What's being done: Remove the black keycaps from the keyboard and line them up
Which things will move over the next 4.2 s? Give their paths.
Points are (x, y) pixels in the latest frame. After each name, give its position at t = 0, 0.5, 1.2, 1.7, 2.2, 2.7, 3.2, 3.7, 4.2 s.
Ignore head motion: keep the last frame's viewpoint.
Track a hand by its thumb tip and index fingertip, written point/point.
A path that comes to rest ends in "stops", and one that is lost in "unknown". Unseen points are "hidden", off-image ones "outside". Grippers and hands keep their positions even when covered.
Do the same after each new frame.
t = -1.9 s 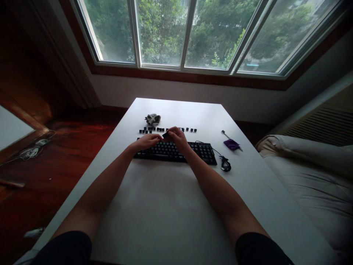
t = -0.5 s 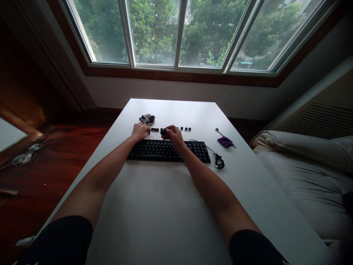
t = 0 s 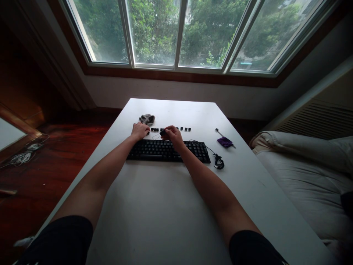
wire keycap puller with dark handle: (163, 133) (164, 132) (162, 131) (158, 130) (151, 133) (147, 136) (153, 136) (155, 135) (161, 133)
left hand: (149, 131)/(150, 132) (149, 131)/(149, 132) (141, 131)/(144, 132) (143, 137)/(145, 136) (144, 143)/(146, 140) (144, 142)/(146, 140) (147, 142)/(150, 141) (151, 138)/(153, 140) (145, 137)/(147, 139)
right hand: (165, 129)/(166, 130) (167, 129)/(166, 128) (162, 132)/(162, 128) (156, 128)/(158, 129) (149, 132)/(151, 133) (147, 138)/(146, 138) (153, 134)/(154, 134) (155, 132)/(156, 133) (160, 129)/(163, 130)

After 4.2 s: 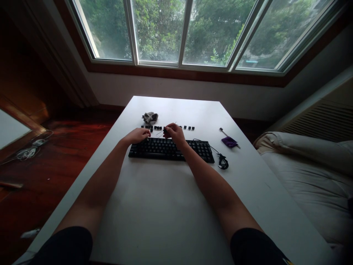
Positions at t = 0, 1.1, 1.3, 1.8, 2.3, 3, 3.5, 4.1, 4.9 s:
wire keycap puller with dark handle: (165, 132) (165, 132) (166, 132) (169, 131) (170, 130) (161, 132) (155, 135) (161, 135) (162, 133)
black keycap: (149, 135) (148, 136) (149, 134) (155, 129) (155, 130) hidden hidden hidden hidden
left hand: (149, 135)/(150, 137) (147, 140)/(151, 139) (149, 138)/(152, 136) (155, 130)/(156, 129) (155, 132)/(156, 129) (153, 138)/(155, 139) (152, 140)/(154, 140) (155, 139)/(158, 139) (157, 133)/(159, 139)
right hand: (165, 127)/(167, 129) (164, 128)/(166, 130) (165, 128)/(167, 129) (169, 126)/(170, 128) (169, 126)/(170, 127) (161, 134)/(161, 132) (155, 138)/(153, 136) (161, 131)/(162, 132) (165, 130)/(164, 130)

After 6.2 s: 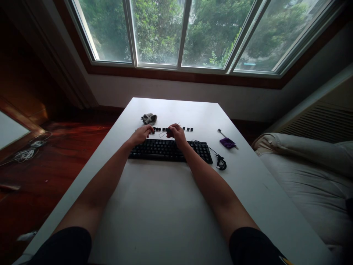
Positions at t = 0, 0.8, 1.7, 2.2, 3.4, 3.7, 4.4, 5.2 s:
wire keycap puller with dark handle: (168, 132) (172, 131) (172, 130) (165, 132) (156, 136) (156, 136) (161, 137) (164, 135)
left hand: (150, 131)/(153, 132) (156, 133)/(159, 131) (157, 133)/(160, 131) (155, 136)/(157, 136) (153, 143)/(156, 143) (153, 144)/(156, 143) (156, 143)/(158, 142) (162, 136)/(158, 143)
right hand: (170, 127)/(170, 128) (173, 125)/(174, 127) (172, 124)/(172, 127) (163, 130)/(164, 131) (156, 137)/(156, 136) (157, 136)/(157, 135) (162, 134)/(162, 135) (165, 129)/(165, 131)

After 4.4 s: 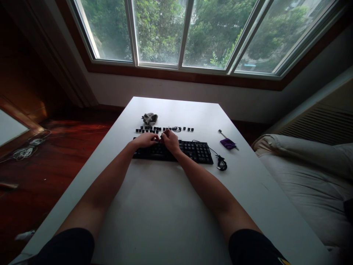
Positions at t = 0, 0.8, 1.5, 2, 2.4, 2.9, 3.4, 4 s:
wire keycap puller with dark handle: (162, 137) (165, 134) (170, 132) (170, 132) (173, 131) stops
black keycap: (158, 140) (161, 137) (158, 132) (160, 131) (161, 130) stops
left hand: (157, 142)/(158, 142) (163, 136)/(159, 143) (159, 133)/(157, 130) (160, 135)/(162, 130) stops
right hand: (163, 133)/(163, 135) (166, 128)/(166, 131) (172, 125)/(172, 128) (172, 125)/(172, 128) (176, 125)/(175, 128) stops

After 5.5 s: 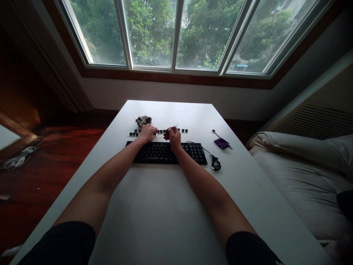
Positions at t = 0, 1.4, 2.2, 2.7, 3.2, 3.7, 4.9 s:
wire keycap puller with dark handle: (167, 133) (157, 143) (160, 142) (160, 140) (163, 137) (162, 138) (165, 141)
black keycap: hidden hidden hidden (156, 144) (155, 142) (157, 142) (156, 133)
left hand: (155, 135)/(157, 134) (153, 154)/(155, 145) (154, 146)/(157, 146) (155, 144)/(156, 149) (155, 140)/(156, 145) (155, 144)/(159, 145) (156, 134)/(158, 134)
right hand: (168, 128)/(169, 130) (158, 142)/(158, 142) (160, 141)/(160, 140) (160, 141)/(159, 139) (163, 138)/(162, 137) (162, 139)/(162, 138) (164, 139)/(165, 139)

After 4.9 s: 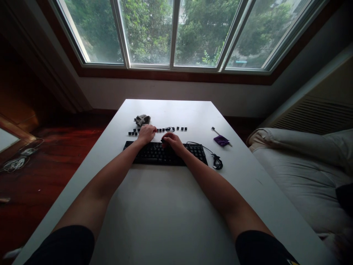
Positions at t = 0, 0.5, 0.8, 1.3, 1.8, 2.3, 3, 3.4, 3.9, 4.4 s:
wire keycap puller with dark handle: (164, 139) (164, 139) (164, 139) (164, 139) (164, 139) (165, 139) (171, 134) stops
black keycap: (155, 132) (153, 134) (152, 135) (155, 136) (156, 136) (158, 137) (164, 137) (161, 137) (158, 136) (158, 138)
left hand: (155, 132)/(157, 132) (152, 137)/(154, 135) (152, 137)/(154, 136) (155, 135)/(156, 136) (154, 137)/(158, 136) (156, 139)/(159, 137) (164, 141)/(166, 138) (163, 136)/(162, 139) (160, 135)/(159, 137) (157, 139)/(160, 138)
right hand: (163, 137)/(164, 137) (163, 137)/(164, 138) (163, 137)/(164, 138) (163, 138)/(164, 137) (164, 138)/(164, 137) (165, 136)/(165, 136) (173, 131)/(173, 132) stops

